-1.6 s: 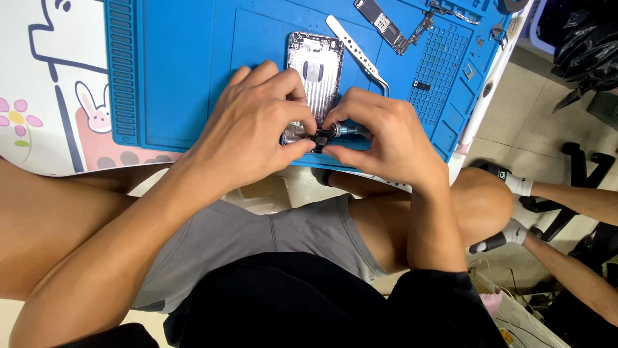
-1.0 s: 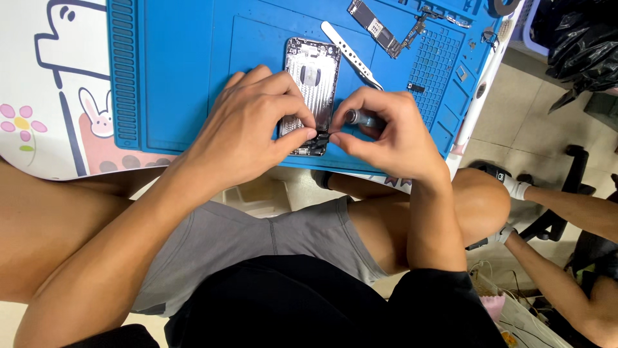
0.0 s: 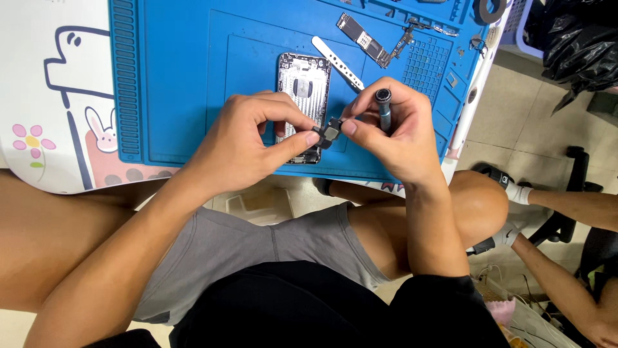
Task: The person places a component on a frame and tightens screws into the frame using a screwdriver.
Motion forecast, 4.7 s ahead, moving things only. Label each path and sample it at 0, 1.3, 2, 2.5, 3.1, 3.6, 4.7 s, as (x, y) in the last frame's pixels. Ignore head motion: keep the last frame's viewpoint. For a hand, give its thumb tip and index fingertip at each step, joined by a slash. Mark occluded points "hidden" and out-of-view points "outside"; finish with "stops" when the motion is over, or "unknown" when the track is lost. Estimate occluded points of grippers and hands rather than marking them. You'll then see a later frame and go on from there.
blue precision screwdriver: (384, 109) (378, 121) (383, 119) (387, 126) (389, 128) (390, 123) (356, 130)
small black phone component: (329, 132) (331, 124) (338, 121) (334, 131) (332, 132) (331, 131) (315, 150)
left hand: (316, 136)/(317, 134) (319, 125)/(323, 126) (320, 124)/(329, 131) (321, 139)/(329, 126) (317, 134)/(323, 122) (318, 134)/(323, 120) (299, 153)/(301, 152)
right hand: (341, 122)/(357, 115) (343, 124)/(333, 121) (342, 125)/(339, 124) (338, 130)/(343, 125) (344, 130)/(349, 110) (342, 131)/(344, 115) (329, 144)/(322, 136)

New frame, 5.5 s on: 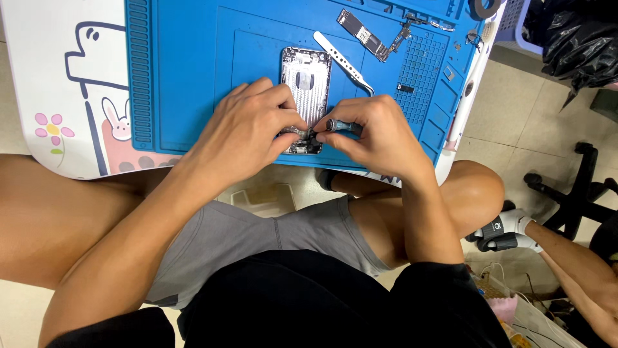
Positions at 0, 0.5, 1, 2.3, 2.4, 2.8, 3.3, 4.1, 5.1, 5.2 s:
blue precision screwdriver: (342, 126) (334, 123) (332, 130) (345, 122) (347, 122) (348, 115) stops
left hand: (291, 137)/(296, 134) (290, 137)/(294, 133) (291, 137)/(294, 135) (307, 145)/(308, 128) (306, 144)/(309, 130) (308, 144)/(311, 136) (310, 149)/(310, 135) (313, 148)/(314, 134) (312, 150)/(306, 127) (312, 151)/(305, 125)
right hand: (319, 133)/(316, 133) (317, 136)/(319, 127) (317, 137)/(316, 129) (324, 129)/(321, 124) (327, 130)/(324, 126) (324, 130)/(333, 122) (333, 130)/(339, 135) (333, 132)/(335, 136) (326, 131)/(329, 127) (326, 132)/(329, 127)

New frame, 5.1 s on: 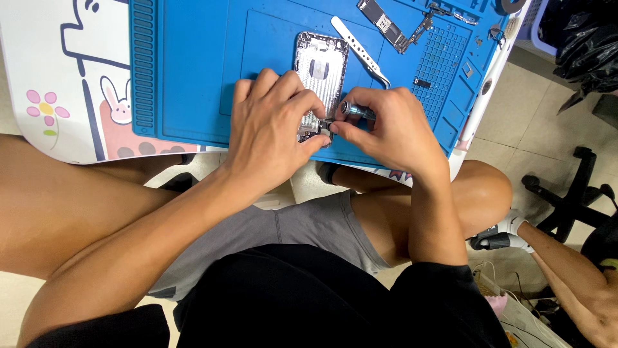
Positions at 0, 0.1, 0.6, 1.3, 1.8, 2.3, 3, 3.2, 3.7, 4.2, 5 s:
blue precision screwdriver: (357, 111) (357, 110) (358, 112) (374, 142) (348, 153) (328, 165) (349, 160) (466, 124) (559, 78) (510, 104) (485, 98)
left hand: (322, 144)/(318, 120) (322, 144)/(317, 117) (328, 139)/(320, 134) (325, 135)/(319, 132) (332, 136)/(321, 131) (328, 126)/(324, 124) (328, 136)/(328, 125) (329, 133)/(325, 126) (320, 146)/(329, 126) (320, 144)/(328, 123) (317, 141)/(327, 120)
right hand: (338, 125)/(341, 120) (337, 126)/(341, 121) (342, 123)/(343, 121) (360, 143)/(348, 134) (356, 152)/(338, 132) (346, 156)/(333, 129) (351, 165)/(341, 139) (438, 112)/(430, 102) (596, 69)/(562, 71) (513, 97)/(505, 93) (485, 91)/(475, 92)

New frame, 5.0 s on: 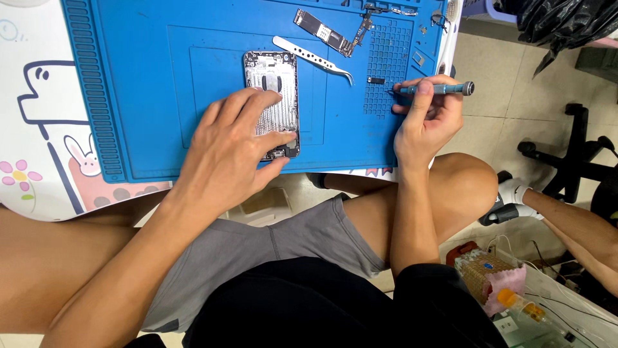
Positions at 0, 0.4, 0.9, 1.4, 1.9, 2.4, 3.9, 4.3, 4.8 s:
blue precision screwdriver: (433, 89) (478, 91) (474, 91) (435, 101) (359, 140) (352, 164) (368, 155) (364, 150) (356, 142)
left hand: (283, 159)/(288, 137) (284, 163)/(289, 134) (290, 162)/(293, 128) (286, 132)/(284, 124) (299, 147)/(297, 134) (296, 143)/(299, 139) (306, 154)/(302, 151) (305, 153)/(301, 151) (304, 145)/(301, 146)
right hand: (430, 82)/(423, 84) (484, 86)/(475, 86) (479, 87)/(470, 82) (437, 96)/(430, 88) (355, 145)/(352, 133) (345, 167)/(345, 157) (363, 159)/(361, 151) (350, 156)/(357, 137) (343, 147)/(399, 136)

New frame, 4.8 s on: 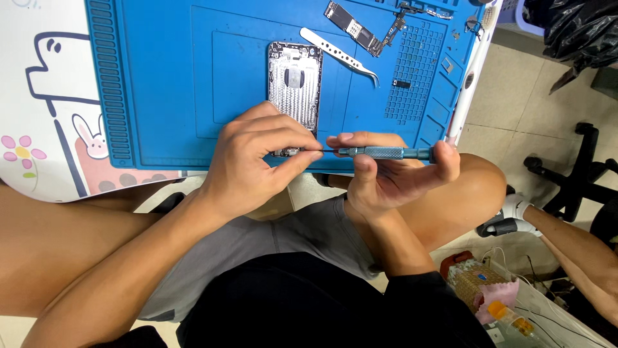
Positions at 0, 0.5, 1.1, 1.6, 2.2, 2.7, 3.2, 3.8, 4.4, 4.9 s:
blue precision screwdriver: (383, 153) (382, 139) (395, 132) (374, 130) (341, 132) (335, 130) (325, 146) (317, 153) (305, 156) (300, 156)
left hand: (324, 149)/(321, 150) (322, 148)/(316, 142) (312, 149)/(303, 149) (298, 166)/(307, 142) (295, 175)/(305, 144) (286, 179)/(298, 148) (286, 180)/(299, 152) stops
right hand: (368, 156)/(433, 152) (363, 142)/(442, 129) (380, 132)/(453, 119) (361, 132)/(420, 114) (327, 138)/(367, 113) (322, 137)/(355, 109) (316, 148)/(343, 142) (314, 155)/(333, 157) (306, 159)/(319, 155) (313, 164)/(314, 157)

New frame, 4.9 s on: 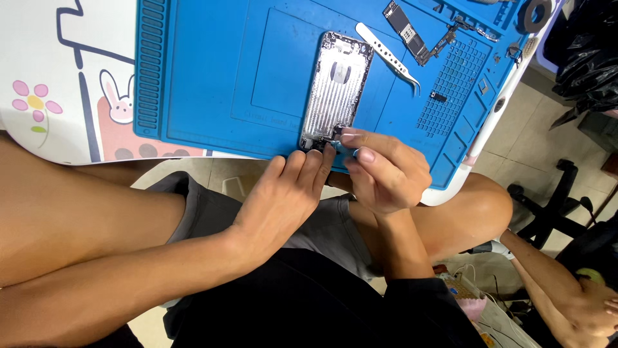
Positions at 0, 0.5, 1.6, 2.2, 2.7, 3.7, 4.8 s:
right hand: (354, 160)/(363, 153) (347, 159)/(358, 146) (342, 153)/(357, 161) (339, 164)/(346, 156) (346, 152)/(361, 143) (344, 151)/(357, 147) (335, 155)/(350, 162)

